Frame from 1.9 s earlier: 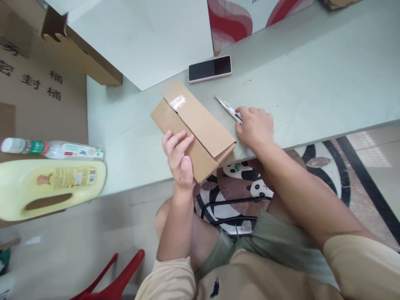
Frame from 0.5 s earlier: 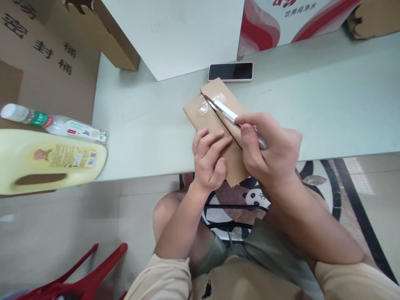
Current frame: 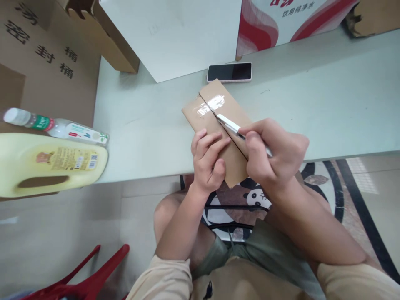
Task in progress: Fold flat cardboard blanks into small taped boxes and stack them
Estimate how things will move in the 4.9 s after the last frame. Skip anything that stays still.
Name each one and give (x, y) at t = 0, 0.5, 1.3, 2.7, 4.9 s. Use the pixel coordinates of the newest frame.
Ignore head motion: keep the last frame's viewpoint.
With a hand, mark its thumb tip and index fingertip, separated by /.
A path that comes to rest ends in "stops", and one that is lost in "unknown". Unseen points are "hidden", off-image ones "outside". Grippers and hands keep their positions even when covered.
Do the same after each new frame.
small brown cardboard box: (223, 130) (226, 134) (199, 119) (203, 114) (210, 157)
white utility knife: (238, 130) (293, 92) (243, 124) (248, 121) (248, 121)
left hand: (222, 161)/(230, 141) (216, 161)/(223, 142) (152, 142)/(173, 134) (183, 137)/(174, 132) unknown
right hand: (252, 131)/(236, 140) (333, 113)/(300, 110) (244, 120)/(236, 127) (233, 127)/(247, 111) (242, 131)/(244, 135)

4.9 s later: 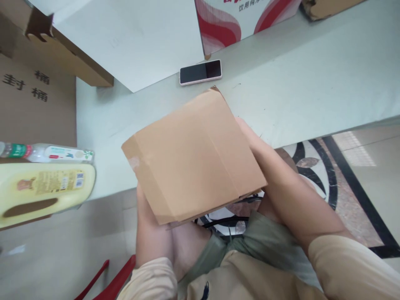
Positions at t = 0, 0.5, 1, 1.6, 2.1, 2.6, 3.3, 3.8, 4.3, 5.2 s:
small brown cardboard box: (194, 158) (179, 139) (169, 144) (198, 119) (390, 63) outside stops
small brown cardboard box: (72, 53) (72, 53) (72, 53) (72, 53) (72, 53) (72, 53) (72, 53) (72, 53) (72, 53) (75, 66)
right hand: (214, 130)/(217, 134) (221, 112)/(216, 118) (210, 139)/(212, 136) (233, 132)/(238, 128) (378, 136)/(397, 142) unknown

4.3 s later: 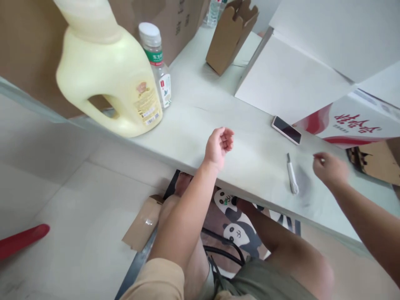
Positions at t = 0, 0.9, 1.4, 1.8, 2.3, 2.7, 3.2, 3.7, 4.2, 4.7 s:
small brown cardboard box: (230, 37) (226, 47) (267, 134) (286, 146) (271, 137) (291, 155) (280, 158) (278, 165) stops
left hand: (225, 127)/(231, 135) (252, 135)/(238, 149) (225, 123)/(225, 109) (259, 144)/(267, 142) (270, 136)/(256, 134) (283, 155)/(274, 147) (280, 166)/(274, 135) (274, 162)/(269, 153) (272, 159)/(273, 158) (272, 158)/(279, 154)
right hand: (310, 163)/(314, 160) (231, 47)/(228, 47) (318, 154)/(317, 143) (335, 194)/(303, 161) (315, 170)/(303, 175) (361, 191)/(337, 195) (336, 182)/(333, 174) (339, 182)/(335, 169) (341, 184)/(322, 173) (342, 184)/(321, 170)

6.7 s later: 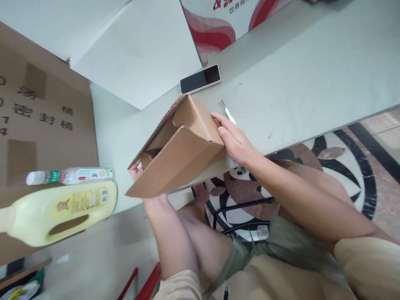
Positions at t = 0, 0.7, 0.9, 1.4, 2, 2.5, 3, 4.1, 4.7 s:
white utility knife: (229, 114) (229, 114) (229, 114) (229, 114) (229, 114) (229, 114) (229, 114) (227, 122) (242, 104)
small brown cardboard box: (178, 148) (189, 153) (192, 160) (192, 158) (173, 162) (182, 141) (185, 135) (182, 140) (182, 140)
left hand: (137, 165)/(142, 160) (145, 174)/(157, 173) (158, 177)/(164, 185) (195, 185)/(181, 155) (168, 186)/(144, 156) (163, 159)/(172, 156) unknown
right hand: (216, 127)/(207, 117) (216, 135)/(210, 115) (214, 134)/(208, 114) (208, 137)/(203, 122) (214, 133)/(208, 121) (207, 146)/(196, 129) (207, 155)/(193, 141) (231, 131)/(229, 118) (221, 112)/(212, 106)

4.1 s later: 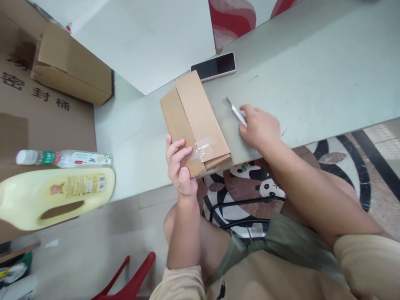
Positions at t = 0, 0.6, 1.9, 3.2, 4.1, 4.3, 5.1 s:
white utility knife: (239, 115) (269, 90) (237, 196) (233, 196) (238, 198) (240, 199) (243, 199)
right hand: (242, 125)/(240, 111) (244, 98)/(231, 93) (212, 170)/(209, 172) (213, 174)/(210, 176) (213, 176)/(210, 178) (214, 176)/(212, 179) (216, 177)/(216, 180)

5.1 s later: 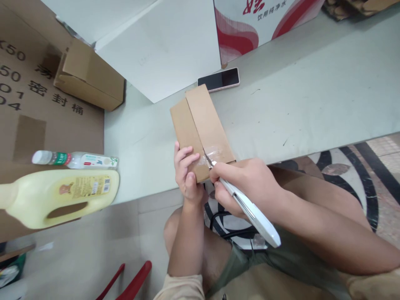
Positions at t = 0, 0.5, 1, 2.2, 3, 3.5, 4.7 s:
white utility knife: (246, 205) (249, 206) (252, 208) (269, 209) (266, 210) (266, 204) (279, 198)
right hand: (220, 183)/(219, 186) (223, 183)/(220, 187) (223, 183)/(222, 188) (235, 179)/(236, 190) (231, 181)/(232, 190) (232, 180)/(235, 190) (238, 178)/(238, 191)

